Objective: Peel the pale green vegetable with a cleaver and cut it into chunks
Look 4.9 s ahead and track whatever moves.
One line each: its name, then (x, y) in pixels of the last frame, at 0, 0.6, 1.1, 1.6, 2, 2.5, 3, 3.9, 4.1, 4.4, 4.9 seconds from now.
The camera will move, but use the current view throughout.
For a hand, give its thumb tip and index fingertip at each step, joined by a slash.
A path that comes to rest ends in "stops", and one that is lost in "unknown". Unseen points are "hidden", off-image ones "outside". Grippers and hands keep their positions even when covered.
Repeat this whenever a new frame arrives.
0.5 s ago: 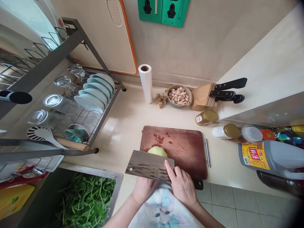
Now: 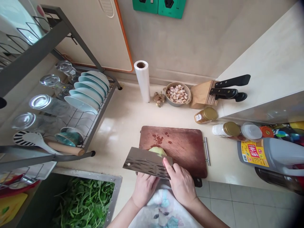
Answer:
pale green round vegetable: (157, 153) (158, 159) (156, 154) (155, 153) (156, 151) (156, 151) (157, 158) (157, 160) (157, 160) (157, 159) (154, 154)
steel cleaver with black handle: (151, 163) (153, 154) (153, 170) (151, 170) (148, 164) (151, 162) (150, 156) (150, 152) (150, 149) (150, 149) (156, 171)
left hand: (157, 176)/(160, 174) (159, 174)/(162, 165) (156, 181)/(161, 171) (157, 179)/(161, 168) (158, 176)/(163, 171) (159, 175)/(162, 169) (158, 175)/(162, 164) (157, 174)/(162, 164) (157, 174)/(161, 164) (158, 174)/(162, 163) (159, 180)/(161, 170)
right hand: (175, 172)/(165, 160) (173, 162)/(165, 151) (180, 170)/(167, 160) (176, 171)/(164, 160) (172, 166)/(161, 156) (176, 163)/(165, 154) (173, 157)/(162, 150) (171, 152)/(161, 148) (169, 149)/(160, 147) (169, 150)/(160, 147) (180, 161)/(166, 157)

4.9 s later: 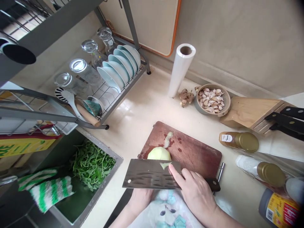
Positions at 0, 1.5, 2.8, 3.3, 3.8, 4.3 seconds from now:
pale green round vegetable: (159, 155) (159, 152) (160, 164) stops
steel cleaver with black handle: (155, 175) (154, 167) (158, 156) (157, 156) (156, 149) (161, 148)
left hand: (155, 184)/(160, 175) (157, 181)/(162, 174) (157, 178)/(162, 167) (157, 178)/(162, 167) (157, 178)/(162, 167) (157, 180)/(145, 159)
right hand: (185, 179)/(171, 166) (182, 172)/(169, 159) (184, 165)/(171, 154) (182, 163)/(169, 154) (175, 156)/(166, 149) (178, 157)/(169, 150)

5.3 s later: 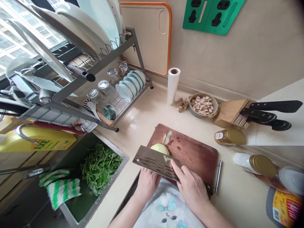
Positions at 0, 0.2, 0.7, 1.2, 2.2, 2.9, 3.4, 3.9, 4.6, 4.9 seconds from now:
pale green round vegetable: (160, 151) (159, 151) (159, 150) (159, 149) (158, 155) (170, 161) (171, 159) (170, 162) (170, 164) (169, 165)
steel cleaver with black handle: (159, 163) (156, 162) (155, 163) (153, 158) (165, 144) (172, 168) (170, 166) (169, 161) (171, 154) (172, 158)
left hand: (160, 172)/(161, 170) (156, 170)/(159, 169) (152, 170)/(158, 172) (155, 170)/(159, 169) (157, 158)/(154, 146) (167, 168)/(169, 167) (166, 169)/(168, 171) (167, 167)/(169, 167) (167, 167)/(173, 163) (167, 168)/(169, 163)
right hand: (183, 178)/(172, 162) (179, 174)/(169, 160) (179, 172)/(167, 159) (176, 166)/(165, 154) (177, 158)/(170, 148) (195, 191)/(184, 170) (193, 189)/(181, 168) (189, 181)/(180, 164) (187, 171)/(178, 161) (192, 175)/(183, 160)

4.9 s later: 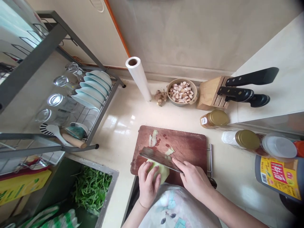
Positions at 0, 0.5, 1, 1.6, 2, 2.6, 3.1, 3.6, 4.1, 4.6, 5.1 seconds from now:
pale green round vegetable: (159, 170) (157, 163) (156, 163) (157, 165) (157, 168) (156, 169) (159, 168) (158, 167) (158, 167) (161, 169) (161, 169)
steel cleaver with black handle: (161, 160) (157, 169) (157, 168) (155, 165) (154, 162) (152, 155) (158, 161) (160, 153) (167, 150) (162, 162) (163, 162)
left hand: (157, 174)/(158, 168) (156, 174)/(158, 174) (156, 174)/(158, 173) (156, 174)/(158, 172) (156, 173)/(159, 169) (156, 173)/(159, 167) (155, 173)/(159, 167) (156, 172)/(160, 166) (170, 176)/(169, 165) (165, 178)/(164, 166) (165, 178)/(164, 166)
right hand: (184, 172)/(172, 159) (183, 175)/(170, 163) (183, 174)/(169, 163) (180, 172)/(167, 162) (177, 169)/(165, 160) (170, 160)/(162, 154) (179, 173)/(169, 161) (175, 163)/(166, 161) (179, 164)/(171, 158) (180, 181)/(171, 167) (180, 179)/(172, 166)

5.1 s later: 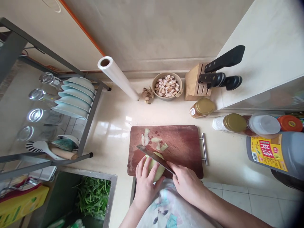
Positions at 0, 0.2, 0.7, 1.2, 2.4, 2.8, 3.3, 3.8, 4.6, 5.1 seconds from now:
pale green round vegetable: (155, 166) (156, 166) (154, 166) (155, 167) (148, 167) (140, 175) (142, 169) (142, 169) (141, 172) (141, 173)
steel cleaver with black handle: (156, 159) (155, 158) (156, 152) (158, 153) (159, 163) (141, 167) (138, 174) (139, 172) (140, 166) (139, 162)
left hand: (160, 174)/(158, 163) (160, 174)/(158, 163) (160, 174)/(159, 162) (162, 176)/(158, 160) (147, 179)/(151, 161) (145, 183)/(139, 168) (141, 185)/(141, 175) (142, 184)/(142, 171) (141, 183)/(142, 170) (141, 184)/(142, 169)
right hand: (174, 173)/(166, 161) (173, 173)/(165, 162) (171, 165)/(164, 161) (173, 166)/(166, 163) (168, 182)/(162, 170) (159, 187)/(154, 169) (160, 193)/(153, 174) (160, 190)/(154, 171) (159, 184)/(154, 169) (157, 177)/(152, 165)

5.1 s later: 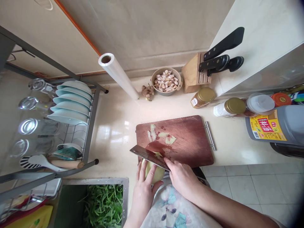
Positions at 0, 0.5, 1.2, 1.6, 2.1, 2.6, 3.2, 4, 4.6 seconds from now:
pale green round vegetable: (155, 168) (154, 168) (162, 163) (160, 164) (159, 161) (160, 164) stops
steel cleaver with black handle: (151, 158) (152, 153) (162, 146) (158, 149) (159, 164) (159, 160) (158, 160) (157, 160) (163, 144)
left hand: (157, 179)/(156, 163) (156, 181)/(156, 162) (166, 174)/(159, 155) (168, 173)/(159, 160) (168, 173)/(161, 169) (168, 173)/(160, 165) (168, 173)/(160, 164) (168, 173)/(159, 164) (168, 177)/(153, 160)
right hand: (172, 168)/(164, 159) (170, 161)/(164, 159) (179, 157)/(170, 155) (178, 154)/(168, 149) (186, 160)/(171, 154) (184, 157)/(170, 152) (183, 156)/(170, 152) (180, 157)/(168, 152) (177, 148)/(167, 146)

